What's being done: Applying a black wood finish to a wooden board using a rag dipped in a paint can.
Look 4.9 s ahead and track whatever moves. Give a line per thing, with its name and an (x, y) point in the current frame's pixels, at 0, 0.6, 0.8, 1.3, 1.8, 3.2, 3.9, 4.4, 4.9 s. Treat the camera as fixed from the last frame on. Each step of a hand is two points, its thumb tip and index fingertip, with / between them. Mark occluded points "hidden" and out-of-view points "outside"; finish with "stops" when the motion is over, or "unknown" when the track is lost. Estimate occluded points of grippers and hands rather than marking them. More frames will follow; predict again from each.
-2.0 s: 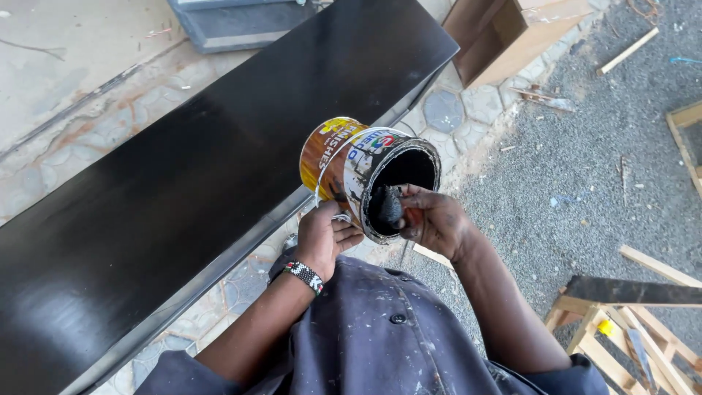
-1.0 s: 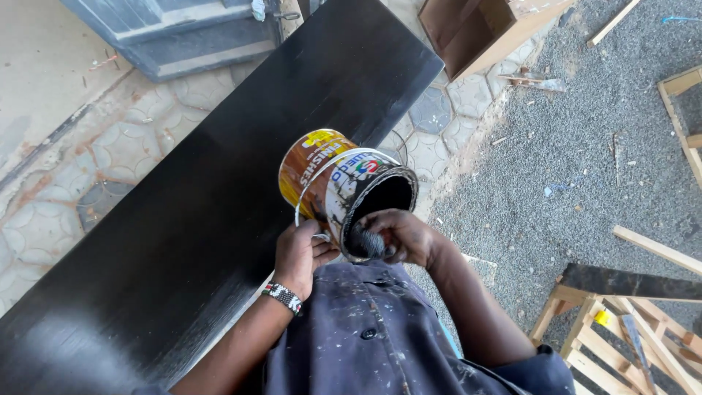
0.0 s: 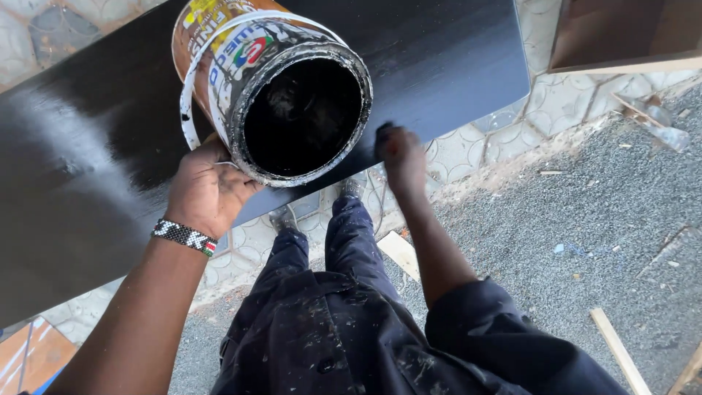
wood finish paint can: (274, 88) (288, 76) (291, 75) (283, 75) (278, 73) (269, 47) (265, 68) (170, 114) (198, 220)
black-stained rag: (385, 138) (474, 115) (560, 82) (273, 194) (548, 78) (242, 191) (492, 66) (230, 195) (273, 302)
left hand: (234, 148)/(239, 133) (250, 133)/(259, 100) (255, 130)/(262, 96) (233, 116)/(253, 98) (237, 127)/(254, 96) (210, 98)/(240, 77) (209, 125)/(228, 94) (116, 165)/(147, 149) (154, 248)/(176, 247)
right hand: (390, 143)/(394, 134) (467, 118)/(453, 122) (562, 90)/(565, 75) (274, 202)/(274, 197) (549, 88)/(548, 85) (245, 195)/(247, 191) (503, 66)/(506, 63) (232, 203)/(241, 183) (270, 319)/(278, 282)

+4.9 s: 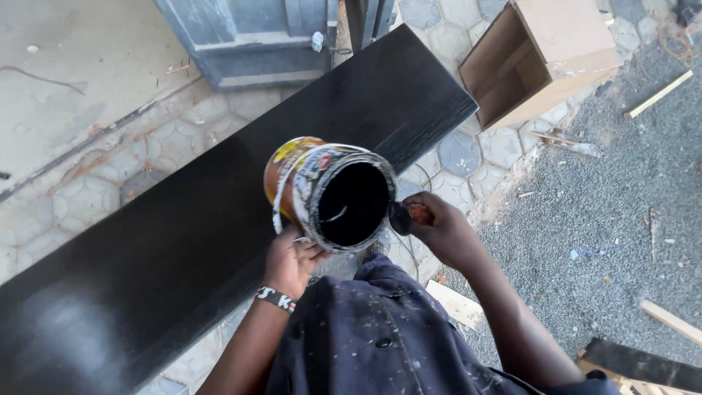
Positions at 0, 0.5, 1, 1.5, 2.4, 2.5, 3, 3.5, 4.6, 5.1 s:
wood finish paint can: (331, 193) (383, 204) (366, 203) (351, 203) (336, 150) (333, 133) (330, 104) (336, 96) (337, 92) (336, 90)
black-stained rag: (401, 217) (397, 222) (392, 226) (375, 249) (436, 152) (425, 145) (411, 141) (474, 104) (456, 123) (423, 148)
left hand: (303, 222)/(313, 226) (342, 235)/(338, 239) (334, 236)/(334, 235) (326, 238)/(326, 236) (318, 177)/(316, 180) (319, 160)/(317, 162) (319, 130)/(314, 121) (319, 117)/(316, 107) (317, 104)/(320, 101) (315, 104)/(318, 99)
right hand: (404, 227)/(400, 204) (366, 207)/(365, 195) (398, 215)/(401, 208) (381, 238)/(370, 227) (445, 148)/(440, 143) (432, 141)/(431, 140) (408, 151)/(408, 144) (478, 107)/(479, 106) (459, 126)/(460, 123) (427, 149)/(423, 152)

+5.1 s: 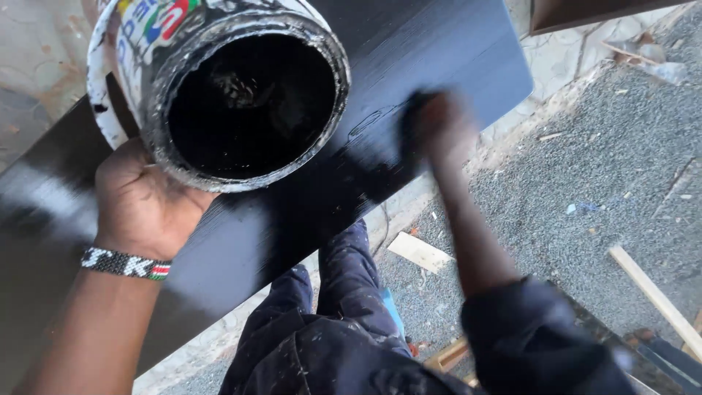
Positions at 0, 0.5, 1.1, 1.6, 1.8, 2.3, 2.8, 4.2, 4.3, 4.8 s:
wood finish paint can: (225, 79) (231, 61) (214, 52) (209, 44) (213, 52) (243, 41) (287, 73) (224, 386) outside outside
black-stained rag: (420, 112) (276, 203) (417, 101) (484, 45) (510, 16) (512, 34) (515, 51) outside outside (271, 392)
left hand: (167, 144)/(185, 104) (165, 119)/(183, 79) (151, 121)/(173, 76) (136, 113)/(170, 79) (141, 123)/(177, 83) (162, 113)/(194, 91) (215, 132)/(243, 104) outside outside outside
right hand: (427, 115)/(419, 120) (285, 210)/(286, 203) (411, 111)/(415, 109) (465, 57)/(461, 69) (485, 34)/(483, 37) (320, 140)/(319, 146) (524, 51)/(529, 51) outside/(244, 377) outside/(231, 366) (249, 322)/(267, 313)

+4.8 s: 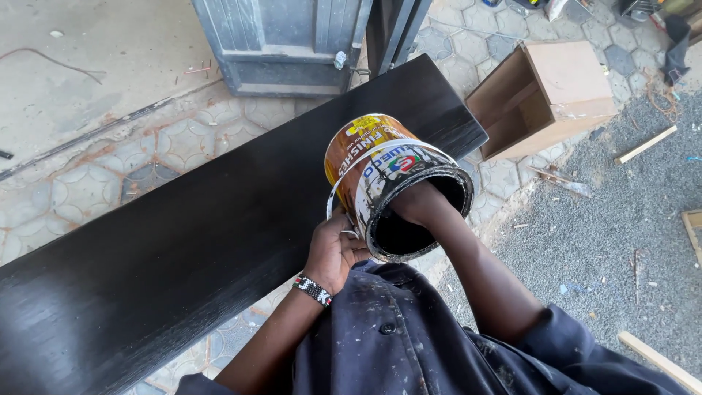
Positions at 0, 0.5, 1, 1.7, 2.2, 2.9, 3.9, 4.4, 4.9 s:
wood finish paint can: (395, 184) (390, 181) (381, 185) (367, 183) (362, 168) (374, 171) (386, 179) (376, 180) (375, 182)
black-stained rag: (398, 206) (409, 215) (400, 233) (394, 228) (402, 236) (395, 197) (408, 208) (395, 234) (404, 226)
left hand: (353, 216)/(350, 221) (361, 216)/(360, 217) (359, 215)/(358, 213) (348, 210)/(347, 208) (342, 202)/(341, 199) (347, 209)/(348, 213) (354, 214)/(350, 218) stops
right hand: (383, 181)/(389, 183) (419, 216)/(414, 200) (408, 237)/(396, 221) (400, 225)/(392, 209) (409, 227)/(400, 217) (397, 198)/(390, 178) (408, 195)/(406, 193) (402, 227)/(392, 214) (408, 215)/(403, 212)

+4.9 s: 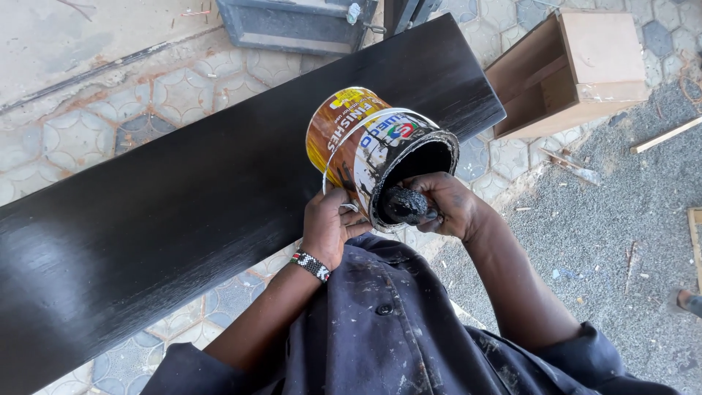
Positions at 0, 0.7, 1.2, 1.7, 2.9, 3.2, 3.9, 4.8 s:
wood finish paint can: (380, 157) (382, 155) (385, 150) (392, 127) (359, 55) (363, 53) (359, 47) (366, 45)
black-stained rag: (406, 205) (406, 181) (418, 201) (435, 177) (417, 128) (495, 87) (503, 84) (439, 115)
left hand: (350, 191)/(347, 188) (358, 184)/(355, 184) (361, 177)/(359, 178) (371, 159)/(367, 161) (344, 74)/(340, 73) (348, 69)/(344, 64) (343, 60)/(340, 54) (346, 58)/(348, 56)
right hand: (411, 194)/(406, 191) (413, 192)/(415, 170) (422, 187)/(418, 190) (439, 164)/(417, 158) (424, 128)/(420, 132) (498, 92)/(502, 87) (503, 87)/(500, 80) (434, 122)/(435, 120)

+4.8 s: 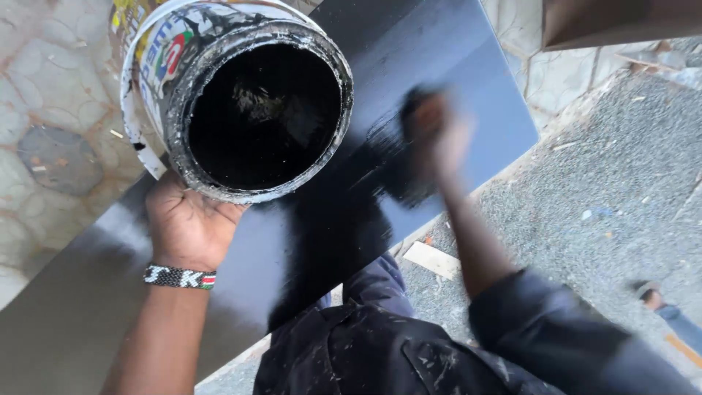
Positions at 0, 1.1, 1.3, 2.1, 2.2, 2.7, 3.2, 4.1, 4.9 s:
wood finish paint can: (236, 97) (246, 93) (272, 104) (292, 114) (285, 112) (135, 128) (166, 260) outside (259, 369)
black-stained rag: (422, 110) (469, 37) (524, 8) (492, 0) outside (242, 228) (281, 340) (287, 338) (330, 371)
left hand: (194, 167)/(205, 137) (209, 171)/(217, 131) (236, 179)/(241, 139) (252, 185)/(253, 141) (241, 180)/(244, 143) (104, 215)/(121, 184) (143, 317)/(146, 301) outside outside/(230, 374)
right hand: (414, 122)/(416, 120) (449, 52)/(448, 72) (516, 19)/(527, 26) outside (490, 3)/outside (248, 233)/(253, 215) (288, 361)/(279, 317) (270, 327)/(293, 323) (325, 367)/(295, 341)

